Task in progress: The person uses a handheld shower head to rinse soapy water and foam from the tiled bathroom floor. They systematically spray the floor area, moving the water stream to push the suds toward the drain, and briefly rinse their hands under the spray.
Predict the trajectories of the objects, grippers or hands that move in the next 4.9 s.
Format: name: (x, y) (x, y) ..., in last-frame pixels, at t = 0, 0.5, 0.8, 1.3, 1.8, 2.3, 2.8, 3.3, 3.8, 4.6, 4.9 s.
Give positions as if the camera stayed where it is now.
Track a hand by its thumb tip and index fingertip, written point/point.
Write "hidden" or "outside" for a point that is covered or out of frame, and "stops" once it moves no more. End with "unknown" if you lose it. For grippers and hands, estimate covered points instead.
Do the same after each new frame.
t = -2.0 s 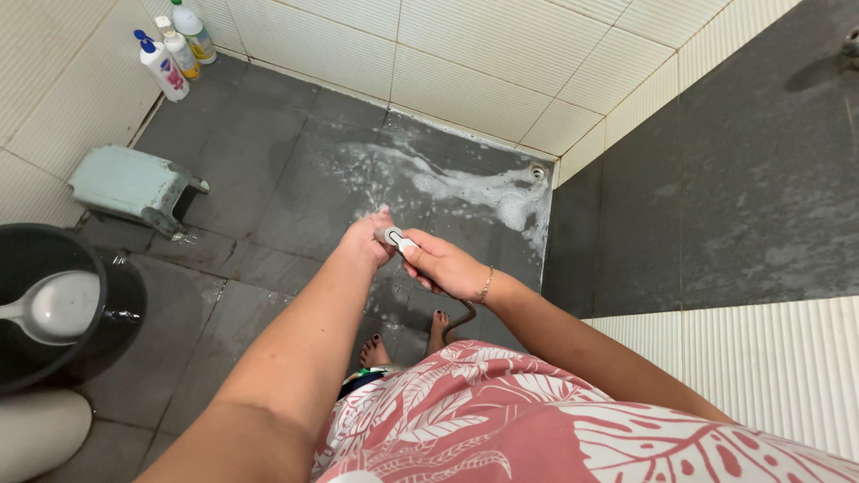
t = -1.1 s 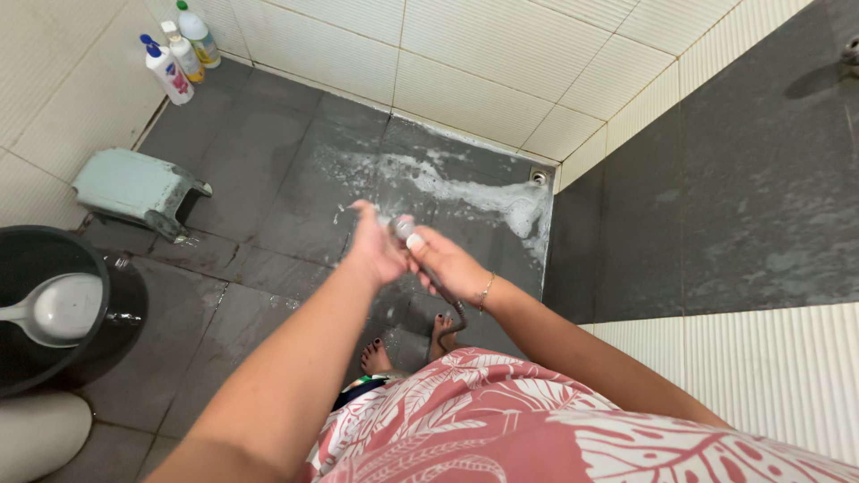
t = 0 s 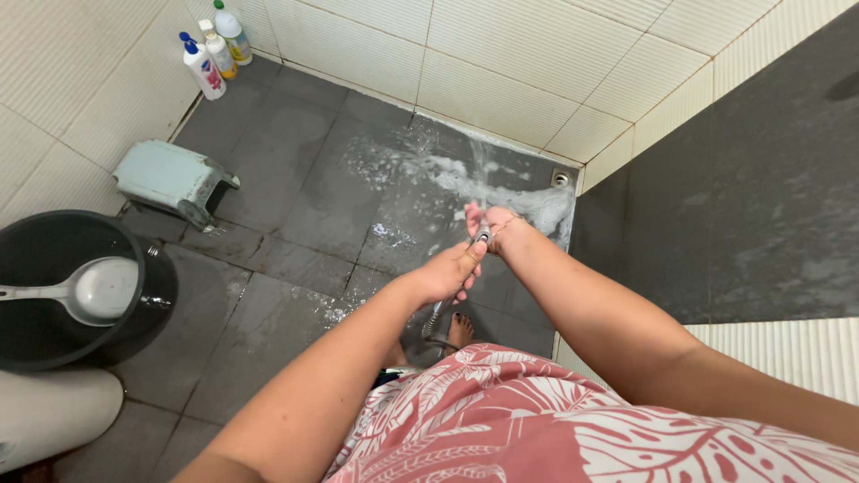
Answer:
chrome handheld sprayer with hose: (479, 243) (472, 238) (469, 242) (472, 250) (472, 245) (468, 245) (467, 247) (465, 253) (479, 258) (426, 333) (421, 339)
left hand: (482, 243)/(476, 270) (478, 237)/(471, 264) (474, 243)/(469, 269) (476, 249)/(473, 274) (479, 248)/(472, 273) (474, 248)/(468, 273) (473, 251)/(465, 276) (471, 256)/(464, 282) (482, 261)/(476, 287) (442, 324)/(421, 356) (435, 328)/(417, 359)
right hand: (472, 208)/(463, 205) (459, 209)/(452, 208) (454, 209)/(454, 209) (467, 218)/(468, 215) (464, 211)/(472, 213) (460, 215)/(466, 218) (462, 224)/(461, 217) (464, 208)/(465, 214) (467, 228)/(455, 228) (529, 314)/(519, 318) (523, 316)/(515, 316)

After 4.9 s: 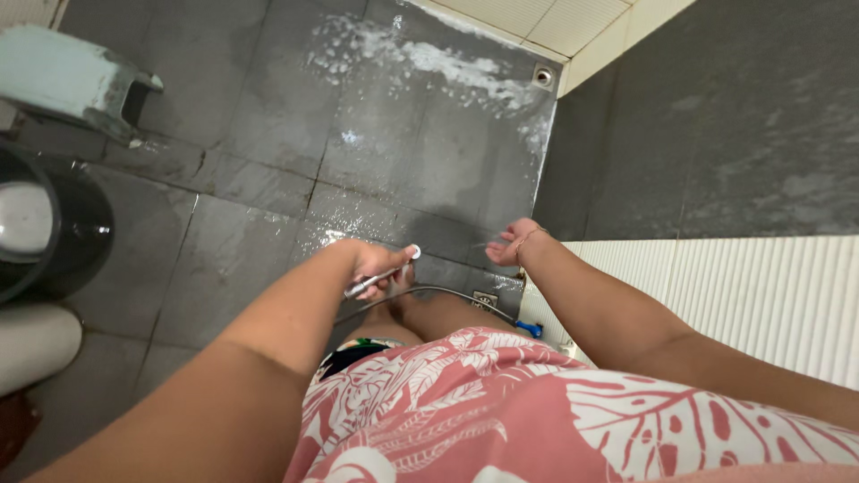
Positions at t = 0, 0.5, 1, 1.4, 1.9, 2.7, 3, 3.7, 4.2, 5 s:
chrome handheld sprayer with hose: (401, 263) (390, 255) (395, 260) (446, 234) (419, 178) (395, 187) (400, 192) (421, 213) (429, 207) (410, 202)
left hand: (415, 250)/(398, 284) (403, 239)/(388, 273) (411, 246)/(395, 283) (458, 222)/(437, 256) (409, 159)/(428, 190) (357, 146)/(355, 152) (357, 154)/(358, 159) (328, 200)/(329, 200) (349, 184)/(345, 184) (337, 173)/(328, 170)
right hand: (511, 230)/(502, 231) (482, 221)/(472, 223) (480, 220)/(470, 223) (437, 212)/(426, 220) (426, 168)/(393, 208) (402, 182)/(399, 215) (407, 192)/(407, 220) (429, 222)/(434, 240) (435, 217)/(440, 236) (413, 213)/(420, 229)

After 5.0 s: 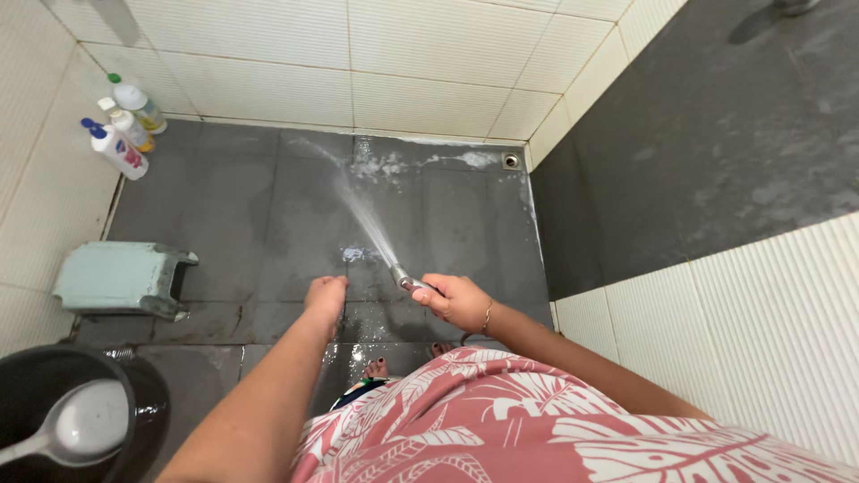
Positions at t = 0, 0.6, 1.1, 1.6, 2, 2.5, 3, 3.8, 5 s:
chrome handheld sprayer with hose: (409, 284) (400, 284) (418, 260) (466, 245) (496, 240) (538, 232) (478, 256) (431, 272) (513, 259)
left hand: (344, 280)/(336, 279) (349, 287)/(342, 288) (352, 286)/(343, 286) (366, 284)/(358, 282) (369, 282)/(361, 282) (370, 283)/(362, 284) (370, 284)/(363, 284) (371, 284)/(355, 277) (383, 280)/(368, 273)
right hand: (413, 293)/(423, 306) (399, 294)/(404, 300) (422, 270)/(437, 284) (466, 253)/(477, 269) (496, 249)/(504, 267) (538, 240)/(539, 262) (483, 266)/(486, 284) (434, 280)/(433, 290) (517, 267)/(523, 287)

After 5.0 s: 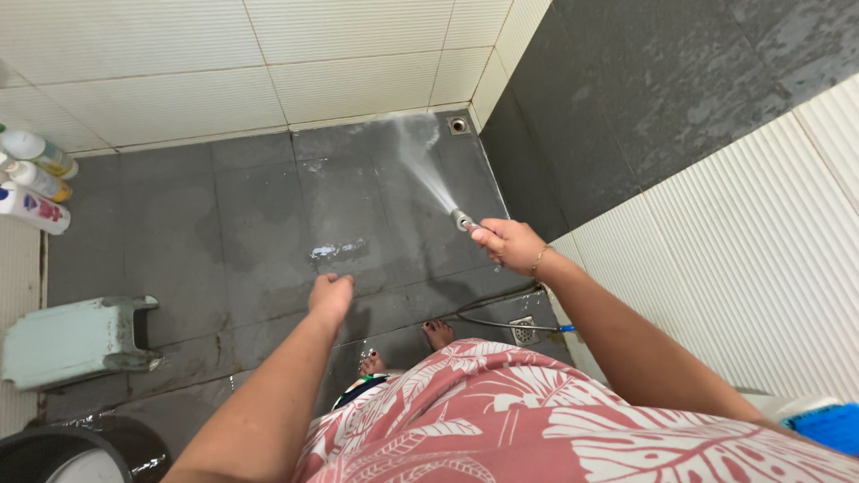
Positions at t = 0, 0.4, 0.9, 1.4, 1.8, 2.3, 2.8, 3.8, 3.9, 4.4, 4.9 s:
chrome handheld sprayer with hose: (468, 225) (492, 220) (491, 294) (527, 302) (525, 294) (513, 260) (504, 220) (383, 299) (379, 298) (399, 271) (441, 238)
left hand: (349, 278)/(333, 275) (352, 281)/(338, 277) (363, 274)/(350, 270) (380, 268)/(368, 264) (375, 267)/(363, 262) (370, 265)/(358, 262) (361, 271)/(347, 268) (320, 312)/(310, 315) (316, 317)/(307, 320) (331, 301)/(324, 302) (346, 289)/(344, 293)
right hand: (473, 232)/(485, 250) (493, 229)/(503, 246) (493, 296)/(502, 321) (529, 307)/(531, 329) (527, 303)/(532, 320) (517, 270)/(522, 281) (506, 228)/(517, 240) (392, 305)/(393, 319) (387, 303)/(388, 317) (405, 276)/(406, 288) (448, 246)/(447, 260)

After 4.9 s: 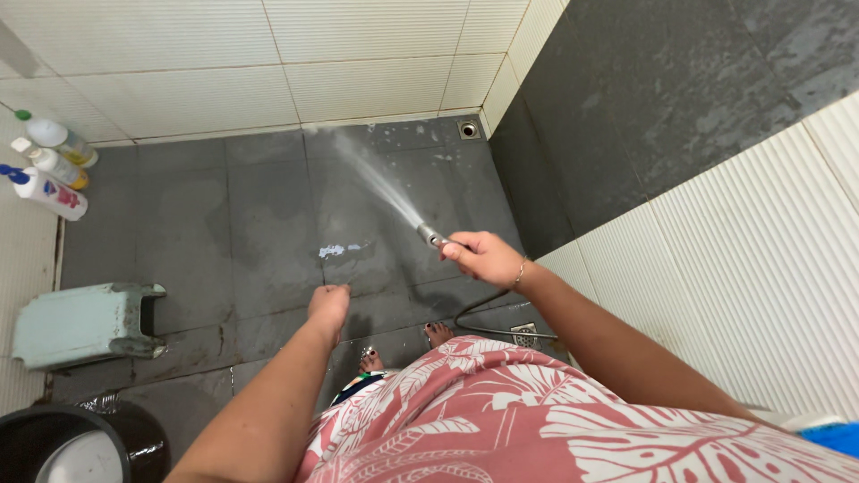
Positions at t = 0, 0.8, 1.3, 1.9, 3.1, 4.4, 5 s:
chrome handheld sprayer with hose: (439, 241) (496, 221) (455, 287) (526, 240) (433, 217) (340, 228) (356, 207)
left hand: (345, 288)/(343, 291) (348, 289)/(342, 291) (350, 286)/(343, 287) (349, 290)/(345, 293) (323, 303)/(319, 306) (287, 329)/(286, 331) (288, 327)/(287, 331)
right hand: (446, 249)/(444, 263) (500, 228)/(495, 243) (461, 293)/(462, 308) (530, 245)/(531, 264) (435, 224)/(441, 236) (341, 230)/(343, 249) (363, 195)/(343, 223)

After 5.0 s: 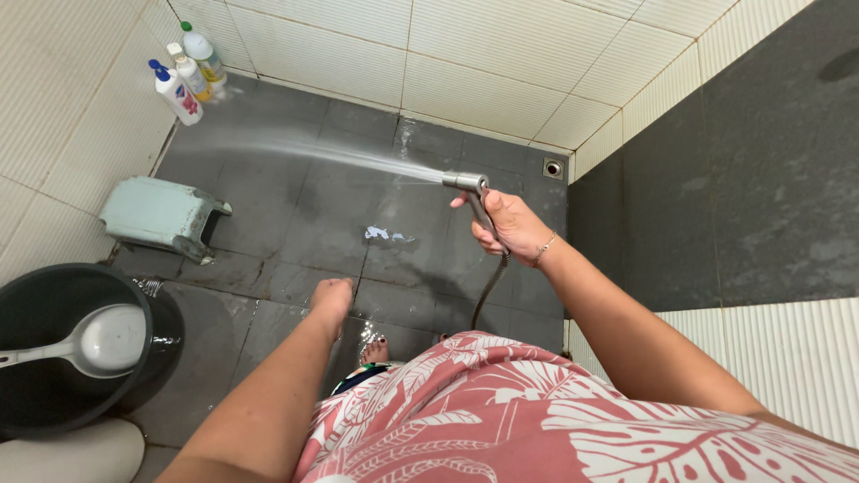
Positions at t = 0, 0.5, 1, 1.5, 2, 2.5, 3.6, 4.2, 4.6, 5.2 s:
chrome handheld sprayer with hose: (476, 199) (480, 194) (471, 207) (461, 204) (467, 203) (473, 202) (522, 224) (597, 296) (629, 310) (597, 283)
left hand: (349, 281)/(345, 284) (347, 283)/(344, 286) (347, 284)/(346, 289) (347, 283)/(349, 295) (347, 282)/(348, 296) (349, 280)/(350, 292) (365, 279)/(364, 286) (397, 276)/(395, 280) (442, 276)/(429, 241) (478, 264)/(464, 216)
right hand: (492, 191)/(455, 209) (495, 179)/(458, 207) (484, 189)/(454, 227) (477, 186)/(446, 224) (478, 188)/(451, 222) (486, 187)/(457, 220) (527, 229)/(524, 242) (600, 298)/(587, 318) (639, 308)/(613, 324) (609, 278)/(581, 298)

